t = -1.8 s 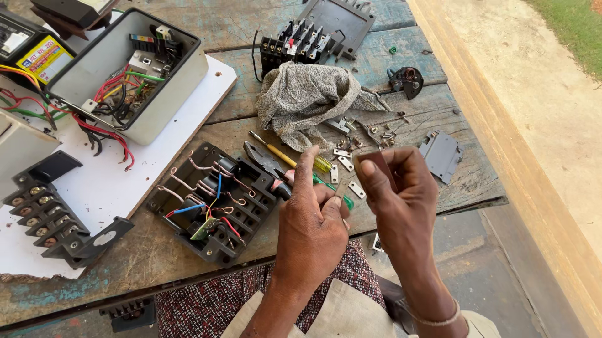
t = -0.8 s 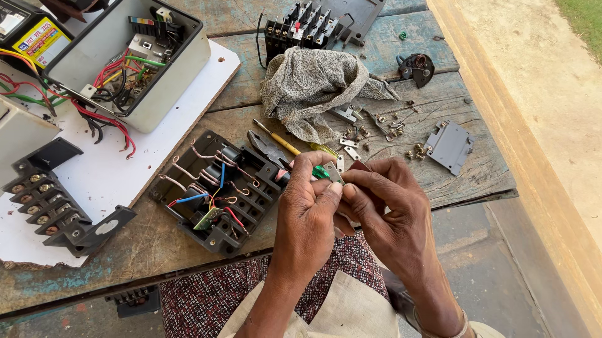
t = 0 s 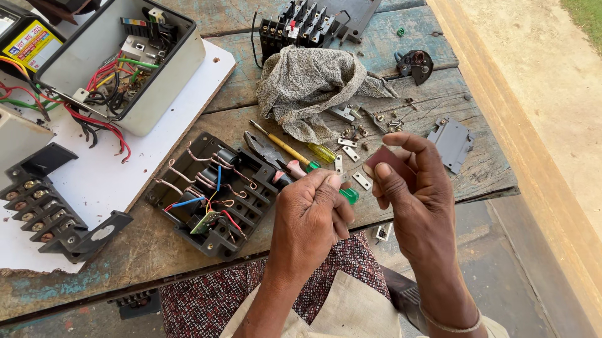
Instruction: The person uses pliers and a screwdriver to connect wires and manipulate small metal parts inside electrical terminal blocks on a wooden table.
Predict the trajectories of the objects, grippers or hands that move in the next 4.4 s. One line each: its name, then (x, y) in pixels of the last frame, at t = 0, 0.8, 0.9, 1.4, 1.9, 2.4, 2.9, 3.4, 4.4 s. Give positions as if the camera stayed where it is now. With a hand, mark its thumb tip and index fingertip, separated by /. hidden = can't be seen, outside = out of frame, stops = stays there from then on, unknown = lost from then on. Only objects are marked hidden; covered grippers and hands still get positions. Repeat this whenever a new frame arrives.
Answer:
reddish-brown sandpaper piece: (388, 164) (361, 166) (368, 160) (350, 166) (353, 165) (384, 162) (363, 182) (361, 175) (355, 176)
left hand: (338, 176)/(353, 189) (335, 183)/(350, 187) (334, 180)/(349, 183) (330, 181)/(345, 189) (329, 178)/(345, 186) (334, 176)/(352, 180) (334, 178)/(342, 184) stops
right hand: (374, 169)/(373, 151) (356, 173)/(355, 156) (360, 169)/(357, 152) (342, 174)/(346, 156) (344, 175)/(347, 155) (383, 168)/(375, 155) (350, 188)/(352, 160) (366, 177)/(362, 156) (345, 173)/(351, 177)

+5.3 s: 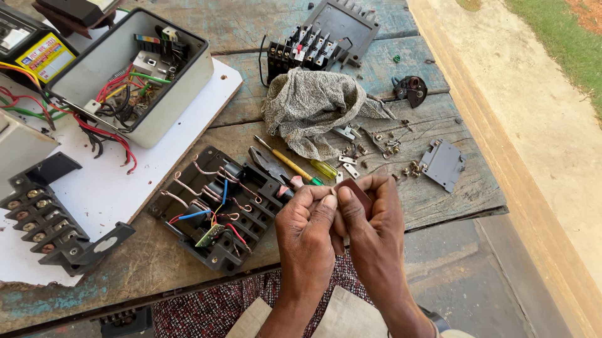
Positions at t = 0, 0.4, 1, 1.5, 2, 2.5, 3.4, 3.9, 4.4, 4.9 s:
reddish-brown sandpaper piece: (355, 194) (356, 178) (360, 188) (350, 192) (352, 195) (351, 196) (391, 180) (360, 192) (361, 190) (371, 193)
left hand: (333, 192)/(345, 197) (330, 195)/(342, 199) (331, 199)/(342, 200) (330, 193)/(343, 200) (329, 194)/(340, 198) (332, 196)/(341, 199) (332, 198)/(342, 199) (337, 200)/(344, 189) (323, 191)/(334, 189) (335, 199)/(344, 185)
right hand: (348, 180)/(355, 185) (348, 180)/(355, 185) (354, 176)/(361, 181) (346, 179)/(352, 184) (348, 182)/(353, 188) (347, 183)/(350, 191) (387, 179)/(388, 180) (358, 189)/(357, 191) (354, 189)/(358, 187) (348, 190)/(357, 182)

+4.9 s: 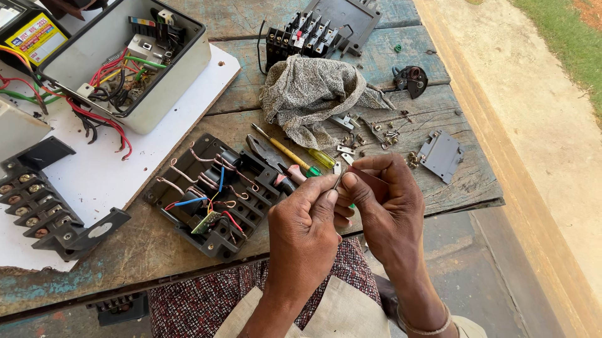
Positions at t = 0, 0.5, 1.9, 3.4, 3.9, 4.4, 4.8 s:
small metal contact plate: (339, 182) (336, 184) (335, 188) (335, 190) (332, 192) stops
reddish-brown sandpaper piece: (372, 183) (370, 183) (367, 181) (366, 198) (365, 206) (365, 207) (367, 190)
left hand: (336, 188)/(345, 175) (336, 192)/(346, 183) (335, 196)/(340, 183) (332, 199)/(340, 184) (329, 198)/(337, 185) (330, 196)/(338, 183) (327, 204)/(337, 189)
right hand: (349, 180)/(358, 172) (345, 181)/(354, 174) (343, 182)/(352, 176) (341, 185)/(351, 178) (338, 192)/(348, 183) (338, 196)/(344, 187) (342, 191)/(349, 185)

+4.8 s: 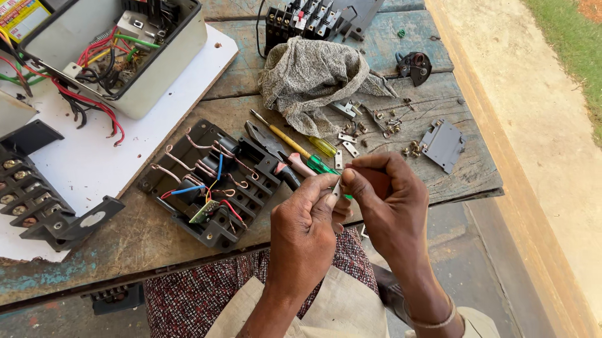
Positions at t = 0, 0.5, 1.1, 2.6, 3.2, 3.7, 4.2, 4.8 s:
reddish-brown sandpaper piece: (373, 181) (376, 182) (373, 201) (371, 196) (375, 188) (366, 202) stops
left hand: (333, 195)/(343, 180) (333, 193)/(346, 180) (332, 192)/(341, 177) (334, 194)/(331, 156) (333, 201)/(336, 161) (332, 196)/(342, 185) (337, 194)/(349, 185) (338, 199)/(356, 188)
right hand: (348, 182)/(355, 176) (351, 179)/(361, 174) (346, 184)/(354, 180) (346, 178)/(354, 175) (348, 185)/(354, 181) (364, 184)/(354, 182) (350, 196)/(337, 201) (346, 202)/(350, 189)

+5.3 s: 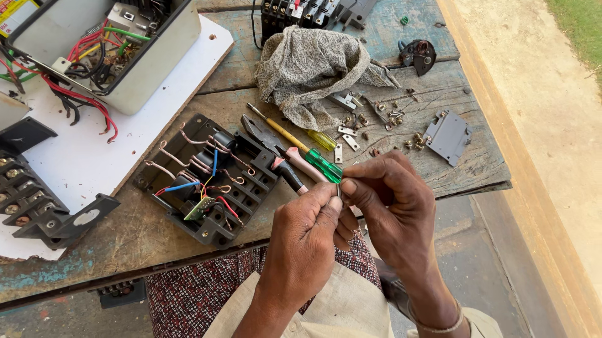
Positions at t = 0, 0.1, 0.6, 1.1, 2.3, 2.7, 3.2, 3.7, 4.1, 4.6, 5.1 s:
small metal contact plate: (338, 190) (338, 190) (329, 186) (318, 180) (406, 200) (421, 196) (404, 179) (386, 185) (393, 186) (388, 189) (387, 189)
reddish-brown sandpaper piece: (376, 189) (377, 191) (364, 190) (362, 194) (404, 184) (404, 179) (398, 182) (393, 177) stops
left hand: (338, 197)/(351, 214) (338, 198)/(356, 204) (327, 191)/(349, 198) (323, 183)/(342, 190) (389, 226)/(397, 196) (410, 207)/(411, 196) (391, 234)/(388, 196) (389, 242)/(386, 198) (387, 242)/(391, 199) (380, 246)/(388, 198) (366, 245)/(394, 203)
right hand: (347, 189)/(349, 179) (347, 187)/(348, 173) (341, 190)/(348, 178) (347, 197)/(363, 168) (411, 178)/(426, 161) (421, 200)/(414, 193) (413, 177)/(412, 167) (392, 189)/(393, 179) (395, 187)/(396, 173) (390, 194)/(388, 180) (390, 197)/(390, 182)

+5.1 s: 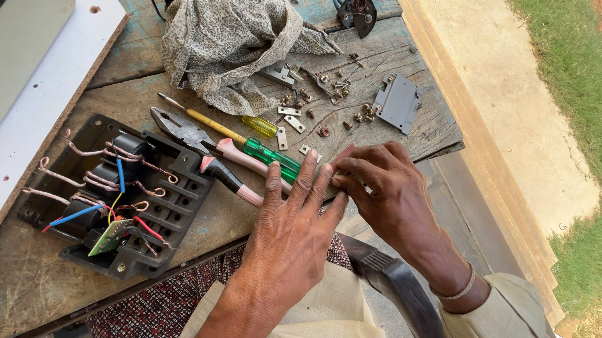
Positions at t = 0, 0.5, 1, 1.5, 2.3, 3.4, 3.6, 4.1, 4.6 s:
right hand: (339, 183)/(337, 167) (338, 174)/(341, 159) (340, 175)/(342, 166) (335, 176)/(338, 166) (344, 169)/(344, 159) (342, 169)/(344, 160) (343, 168)/(343, 162) (346, 159)/(350, 152) (344, 164)/(348, 154)

